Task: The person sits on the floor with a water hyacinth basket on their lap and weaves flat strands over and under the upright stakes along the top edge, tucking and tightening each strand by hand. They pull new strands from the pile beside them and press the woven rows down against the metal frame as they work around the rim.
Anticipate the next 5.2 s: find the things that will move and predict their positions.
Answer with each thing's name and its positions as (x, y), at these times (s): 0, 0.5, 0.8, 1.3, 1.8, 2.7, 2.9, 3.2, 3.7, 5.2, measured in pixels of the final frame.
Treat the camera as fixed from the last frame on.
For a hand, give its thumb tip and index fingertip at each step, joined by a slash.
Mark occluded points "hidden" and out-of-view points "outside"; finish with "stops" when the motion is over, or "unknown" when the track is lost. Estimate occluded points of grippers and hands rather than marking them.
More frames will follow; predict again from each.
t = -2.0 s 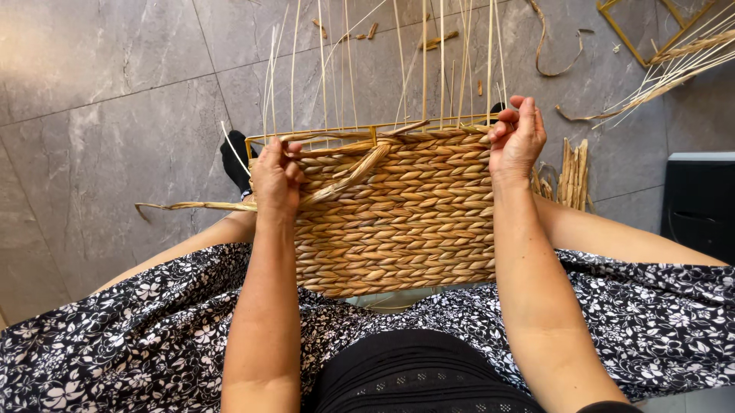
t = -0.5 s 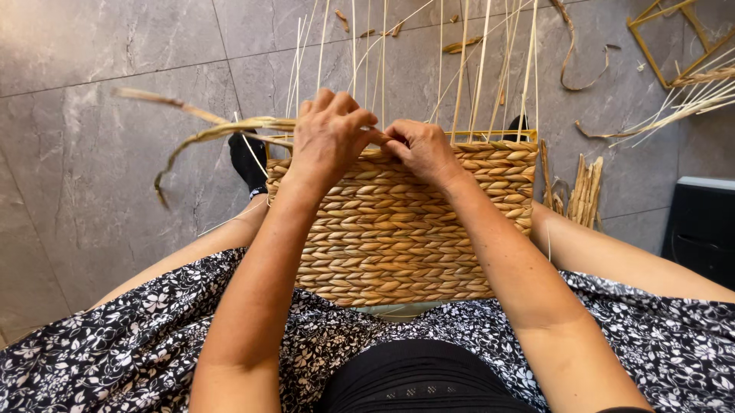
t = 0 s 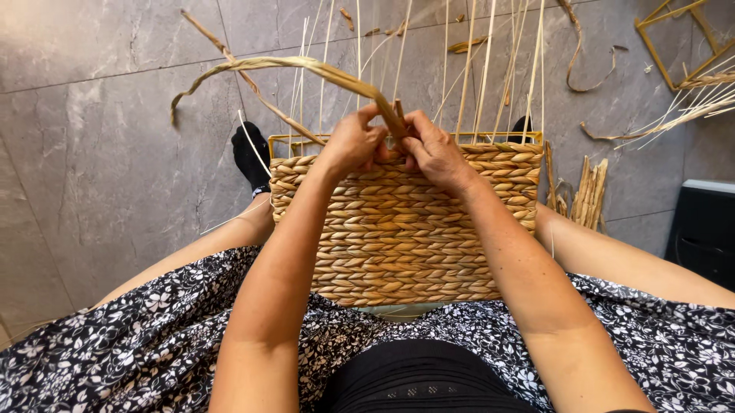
long thick water hyacinth strand: (304, 64) (246, 100) (258, 164) (260, 172) (221, 176) (258, 177) (258, 177) (258, 177) (258, 177) (250, 125)
shorter tan water hyacinth strand: (262, 96) (262, 96) (262, 96) (262, 96) (337, 150) (350, 58) (292, 47) (303, 76) (328, 141) (254, 155)
left hand: (382, 128)/(391, 113) (331, 79)/(362, 91) (373, 139)/(367, 117) (359, 161)/(348, 142) (328, 157)/(324, 147) (381, 94)/(381, 101) (337, 79)/(362, 94) (352, 112)/(328, 57) (330, 142)/(318, 136) (349, 135)/(340, 128)
right hand: (405, 139)/(400, 128) (387, 134)/(385, 130) (388, 140)/(382, 133) (386, 129)/(388, 127) (381, 152)/(376, 130) (390, 131)/(386, 126) (386, 128)/(381, 127) (372, 132)/(370, 127) (369, 137)/(372, 129) (359, 141)/(361, 132)

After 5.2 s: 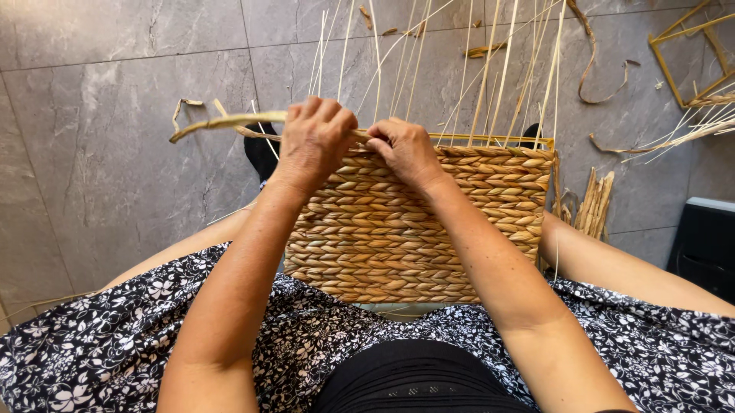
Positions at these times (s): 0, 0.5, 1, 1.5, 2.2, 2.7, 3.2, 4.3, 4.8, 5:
long thick water hyacinth strand: (262, 117) (309, 50) (265, 82) (256, 102) (314, 140) (327, 149) (198, 229) (198, 229) (198, 229) (284, 166)
shorter tan water hyacinth strand: (260, 135) (260, 135) (260, 135) (260, 135) (260, 135) (260, 135) (240, 156) (291, 72) (248, 124) (308, 142)
left hand: (358, 134)/(350, 126) (376, 111)/(380, 109) (363, 116)/(379, 121) (350, 111)/(350, 76) (303, 143)/(297, 146) (315, 155)/(301, 139) (336, 140)/(336, 134) (337, 83)/(352, 95) (326, 139)/(314, 132) (299, 147)/(297, 143)
right hand: (368, 140)/(369, 132) (384, 133)/(382, 124) (373, 126)/(373, 127) (374, 129)/(367, 124) (369, 136)/(373, 130) (372, 128)/(376, 126) (361, 146)/(359, 130) (357, 126)/(357, 122) stops

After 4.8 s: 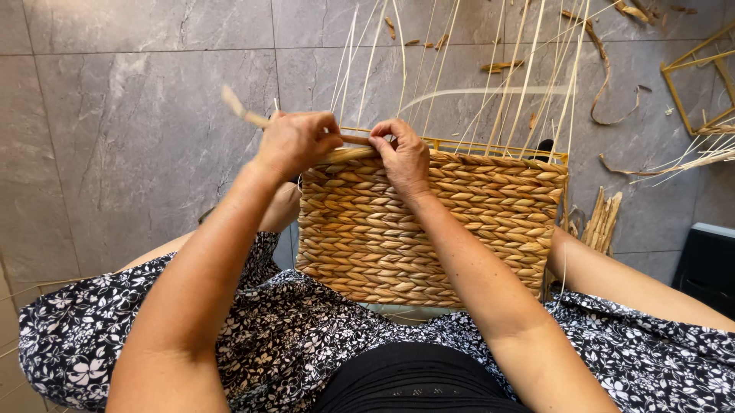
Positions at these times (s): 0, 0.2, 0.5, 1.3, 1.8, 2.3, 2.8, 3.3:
woven water hyacinth basket with metal frame: (428, 229) (427, 225) (429, 220) (447, 236) (448, 240) (453, 240) stops
long thick water hyacinth strand: (331, 158) (296, 166) (294, 159) (276, 171) (265, 178) (366, 136) (354, 70) (263, 137)
shorter tan water hyacinth strand: (266, 123) (323, 145) (308, 138) (291, 151) stops
left hand: (338, 144)/(327, 136) (311, 149)/(309, 145) (250, 129)/(256, 98) (375, 174)/(378, 155) (361, 165)/(359, 165) (359, 125)/(351, 117) (388, 120)/(388, 123) (357, 126)/(372, 115)
right hand: (370, 134)/(372, 131) (371, 130)/(373, 129) (372, 118)/(375, 118) (417, 135)/(414, 133) (384, 161)/(383, 156) (386, 159)/(387, 152) (401, 158)/(398, 149) (387, 156)/(380, 150)

